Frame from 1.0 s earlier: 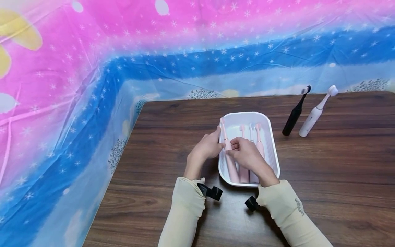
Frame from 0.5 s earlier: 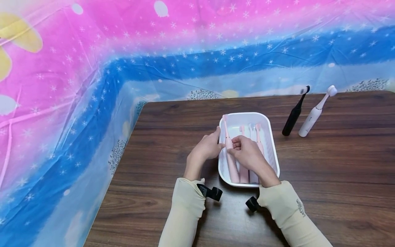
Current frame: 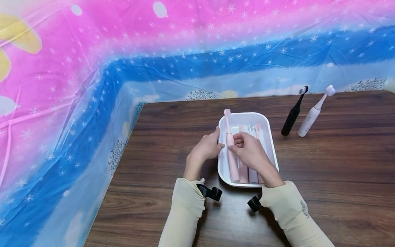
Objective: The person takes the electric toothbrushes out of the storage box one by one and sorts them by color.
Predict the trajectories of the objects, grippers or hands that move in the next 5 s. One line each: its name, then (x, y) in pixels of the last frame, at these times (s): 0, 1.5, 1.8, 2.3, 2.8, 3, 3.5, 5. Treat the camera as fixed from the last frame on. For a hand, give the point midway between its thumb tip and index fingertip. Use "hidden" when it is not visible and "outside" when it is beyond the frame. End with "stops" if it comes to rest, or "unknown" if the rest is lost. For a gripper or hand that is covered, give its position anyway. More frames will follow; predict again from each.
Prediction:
pink electric toothbrush: (231, 149) (253, 132) (260, 127) (274, 121) (293, 118) (296, 119) (295, 123) (291, 131)
right hand: (225, 141) (248, 127) (256, 123) (269, 118) (285, 116) (290, 116) (291, 120) (286, 130)

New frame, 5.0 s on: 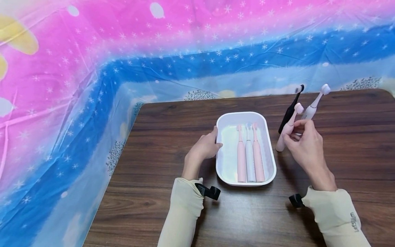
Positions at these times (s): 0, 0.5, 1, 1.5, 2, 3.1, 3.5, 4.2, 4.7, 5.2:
right hand: (282, 129) (282, 130) (283, 130) (286, 129) (291, 132) (250, 139) (243, 143) (235, 148) (232, 149) (230, 150)

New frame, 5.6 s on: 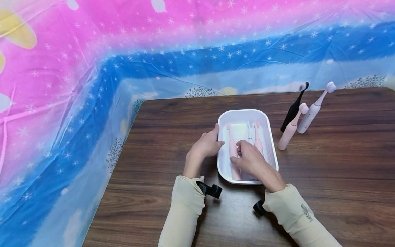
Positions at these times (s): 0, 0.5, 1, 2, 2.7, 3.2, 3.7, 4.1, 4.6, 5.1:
pink electric toothbrush: (233, 152) (231, 152) (230, 153) (229, 152) (233, 150) (236, 144) (239, 139) (241, 135) (246, 132) (257, 131)
right hand: (229, 150) (227, 151) (227, 152) (225, 154) (229, 151) (232, 146) (235, 142) (236, 139) (241, 138) (252, 140)

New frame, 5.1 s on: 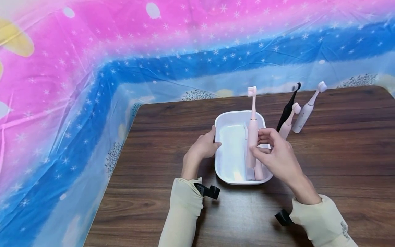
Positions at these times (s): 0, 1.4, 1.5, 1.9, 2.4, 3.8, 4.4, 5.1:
pink electric toothbrush: (252, 132) (290, 129) (294, 130) (304, 128) stops
right hand: (248, 140) (279, 142) (282, 141) (291, 138) (294, 137) stops

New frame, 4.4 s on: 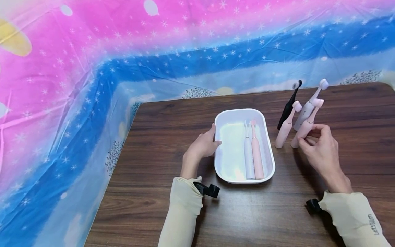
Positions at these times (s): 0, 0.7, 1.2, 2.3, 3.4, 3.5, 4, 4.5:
right hand: (295, 132) (296, 133) (299, 133) (301, 138) (270, 140) (267, 140) (252, 143) (243, 144)

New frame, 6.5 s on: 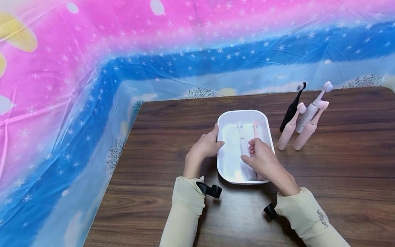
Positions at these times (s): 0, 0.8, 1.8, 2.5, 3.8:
white electric toothbrush: (245, 152) (238, 152) (234, 154) (233, 153) (236, 140)
right hand: (240, 149) (234, 154) (230, 159) (231, 158) (233, 145)

